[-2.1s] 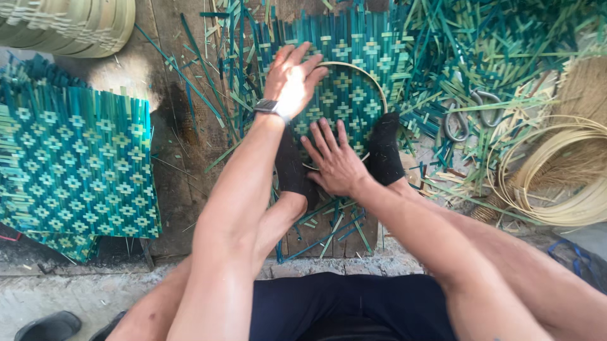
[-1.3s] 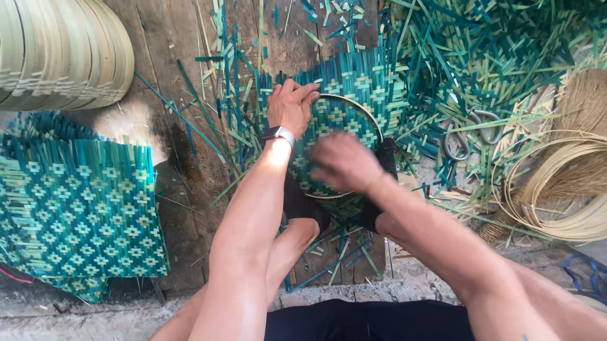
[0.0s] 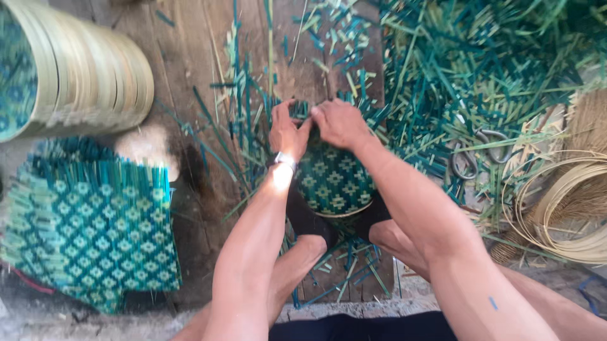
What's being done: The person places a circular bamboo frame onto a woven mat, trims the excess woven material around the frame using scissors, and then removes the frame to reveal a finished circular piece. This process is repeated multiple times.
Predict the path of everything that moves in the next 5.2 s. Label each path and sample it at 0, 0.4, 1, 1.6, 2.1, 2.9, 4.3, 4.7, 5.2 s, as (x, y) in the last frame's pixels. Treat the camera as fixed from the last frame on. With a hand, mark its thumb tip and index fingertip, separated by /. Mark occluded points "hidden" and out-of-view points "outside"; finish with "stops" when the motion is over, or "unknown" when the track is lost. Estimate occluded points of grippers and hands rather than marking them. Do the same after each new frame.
bamboo hoop: (334, 169) (334, 170) (341, 170) (339, 171) (332, 156) (352, 156) (359, 163) (345, 154) (347, 151)
teal woven mat: (334, 172) (332, 173) (335, 174) (333, 176) (332, 156) (352, 146) (362, 153) (349, 144) (350, 143)
round wooden mold: hidden hidden hidden hidden hidden (353, 161) (365, 165) (352, 155) (353, 154)
metal scissors: (475, 146) (475, 146) (475, 146) (475, 146) (475, 146) (475, 146) (479, 159) (472, 183) (495, 108)
left hand: (310, 118)/(293, 103) (280, 142)/(279, 149) (285, 144)/(286, 153) (284, 155)/(285, 162) (265, 164)/(257, 159) (263, 155)/(283, 164) (387, 173)/(342, 148) (377, 157)/(344, 128) (375, 153)/(342, 126)
right hand: (313, 113)/(318, 116) (289, 133)/(313, 125) (292, 134)/(326, 134) (290, 141)/(327, 131) (480, 181)/(500, 164) (460, 135)/(419, 142) (476, 170)/(500, 156) (486, 204)/(488, 195) (485, 122)/(498, 125)

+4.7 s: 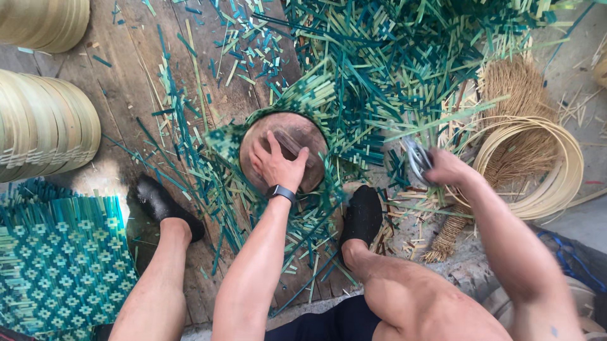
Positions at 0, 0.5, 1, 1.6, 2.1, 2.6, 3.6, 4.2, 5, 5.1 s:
bamboo hoop: (285, 154) (285, 152) (293, 154) (294, 157) (295, 160) (298, 162) (294, 168) (291, 171) stops
teal woven mat: (286, 145) (287, 144) (294, 146) (293, 154) (295, 157) (296, 161) (291, 166) stops
round wooden mold: (285, 153) (285, 152) (291, 154) (292, 158) (293, 160) (296, 162) (292, 168) (289, 170) stops
metal scissors: (417, 159) (417, 87) (385, 180) (354, 140) (359, 140) (366, 133) (348, 130) (341, 132) (342, 130) (331, 129)
woven mat offcut strip: hidden hidden hidden hidden (353, 124) (380, 116) (373, 127) (365, 127) (364, 141) (352, 134)
left hand: (307, 150)/(271, 131) (305, 147)/(268, 129) (315, 160)/(293, 135) (313, 164)/(292, 139) (314, 175)/(305, 142) (308, 188)/(315, 156) (312, 162)/(280, 145) (311, 160)/(273, 157) (308, 185)/(289, 153) (310, 185)/(290, 154)
right hand: (427, 175)/(429, 167) (403, 100)/(418, 101) (370, 187)/(386, 181) (357, 155)/(374, 143) (369, 141)/(375, 133) (365, 129)/(372, 124) (362, 141)/(371, 121) (353, 145)/(362, 121) (354, 140)/(363, 120) (341, 140)/(351, 114)

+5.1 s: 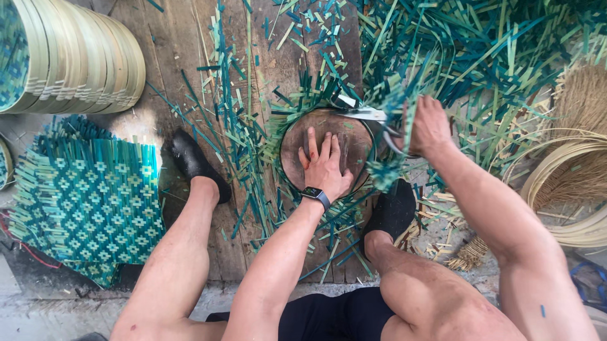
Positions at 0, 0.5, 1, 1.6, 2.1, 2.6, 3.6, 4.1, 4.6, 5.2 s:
bamboo hoop: (327, 154) (328, 154) (331, 151) (333, 155) (334, 160) (332, 158) (334, 160) (336, 156) (343, 152) (341, 160)
metal scissors: (381, 117) (373, 115) (390, 131) (404, 127) (390, 122) (398, 122) (491, 66) (440, 102) stops
woven mat offcut strip: (403, 128) (417, 115) (406, 83) (431, 87) (440, 128) (457, 117) (535, 61) (550, 99) stops
left hand: (348, 173)/(335, 136) (340, 182)/(343, 142) (362, 163)/(325, 128) (338, 182)/(340, 132) (324, 185)/(351, 146) (355, 188)/(331, 134) (338, 196)/(347, 145) (331, 128)/(328, 110) (338, 123)/(335, 104) (296, 143)/(288, 139)
right hand: (390, 132)/(408, 105) (388, 127)/(404, 104) (398, 144)/(419, 128) (419, 130)/(427, 117) (424, 128)/(428, 122) (414, 123)/(418, 118) (472, 54)/(487, 69) (383, 151)/(395, 137) (373, 149)/(381, 144) (379, 159)/(386, 153)

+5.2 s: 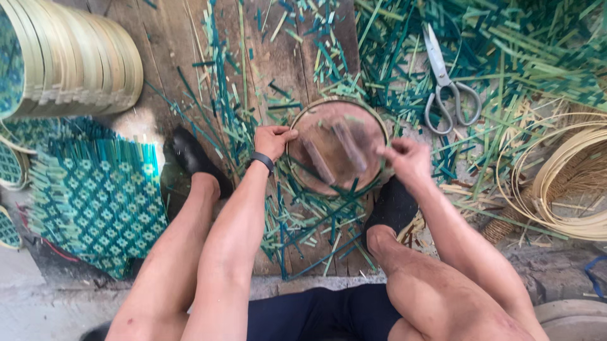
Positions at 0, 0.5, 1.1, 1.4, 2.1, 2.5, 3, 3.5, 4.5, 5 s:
bamboo hoop: (337, 147) (334, 131) (330, 123) (297, 124) outside outside hidden hidden hidden hidden
teal woven mat: hidden hidden (323, 118) (297, 124) outside outside hidden hidden hidden hidden
round wooden mold: (337, 148) (335, 131) (341, 131) (403, 140) (372, 151) (320, 143) stops
teal woven mat: (100, 201) (100, 201) (100, 201) (100, 201) (100, 201) (100, 201) (100, 198) (51, 209) (106, 202) (130, 182)
left hand: (296, 132)/(289, 128) (322, 177)/(317, 179) (309, 158)/(296, 137) (253, 138)/(261, 136) (329, 130)/(332, 135) (229, 146)/(211, 132) (161, 203)/(153, 203) (79, 231)/(73, 227) (159, 212)/(145, 209) (155, 266)/(127, 244)
right hand: (381, 147)/(388, 140) (379, 146)/(383, 144) (341, 141)/(349, 125) (455, 141)/(415, 114) (417, 138)/(388, 132) (375, 155)/(375, 143) (454, 134)/(455, 129) (439, 143)/(437, 142) (417, 158)/(416, 157) (415, 138)/(408, 139)

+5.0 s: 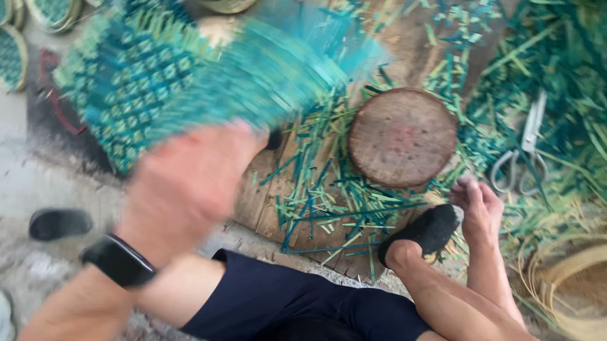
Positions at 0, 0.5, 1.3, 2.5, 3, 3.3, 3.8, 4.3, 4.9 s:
teal woven mat: (266, 81) (413, 136) (413, 131) (407, 141) stops
bamboo hoop: hidden hidden outside (591, 153) (418, 122) (415, 117) (400, 85) (442, 96) (430, 195)
left hand: (234, 175)/(222, 140) (354, 161)/(355, 142) (353, 128)/(345, 113) (432, 119)/(446, 116) (347, 80)/(367, 90) (336, 93)/(343, 103) (363, 94)/(379, 102) (345, 75)/(363, 70) (383, 90)/(397, 145)
right hand: (474, 181)/(461, 179) (458, 170)/(461, 161) (535, 273)/(573, 281) (524, 239)/(504, 214) (493, 88)/(481, 102) (500, 88)/(485, 105) (502, 95)/(493, 103) (553, 95)/(535, 105) (393, 147)/(395, 131)

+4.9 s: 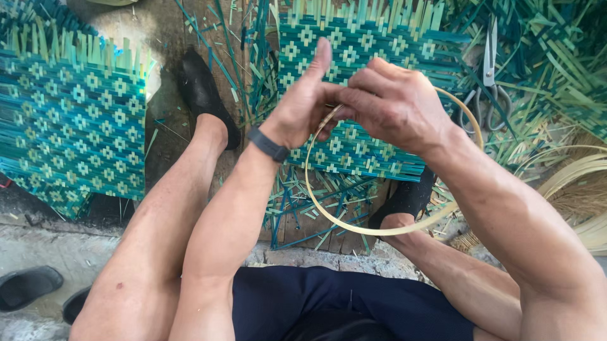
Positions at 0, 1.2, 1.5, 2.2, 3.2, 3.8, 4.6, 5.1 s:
bamboo hoop: (394, 156) (375, 141) (366, 88) (350, 107) (356, 101) (349, 102) (361, 110) (356, 108)
left hand: (316, 46)/(347, 107) (315, 56)/(304, 89) (270, 45)/(288, 62) (292, 101)/(290, 90) (298, 95)/(289, 85) (292, 95)/(287, 89) (354, 42)/(350, 44) (347, 45)/(353, 41)
right hand: (343, 112)/(340, 94) (454, 78)/(451, 115) (453, 89)/(448, 95) (406, 106)/(414, 97) (414, 98)/(423, 88) (408, 98)/(416, 89) (324, 165)/(326, 127) (327, 161)/(325, 124)

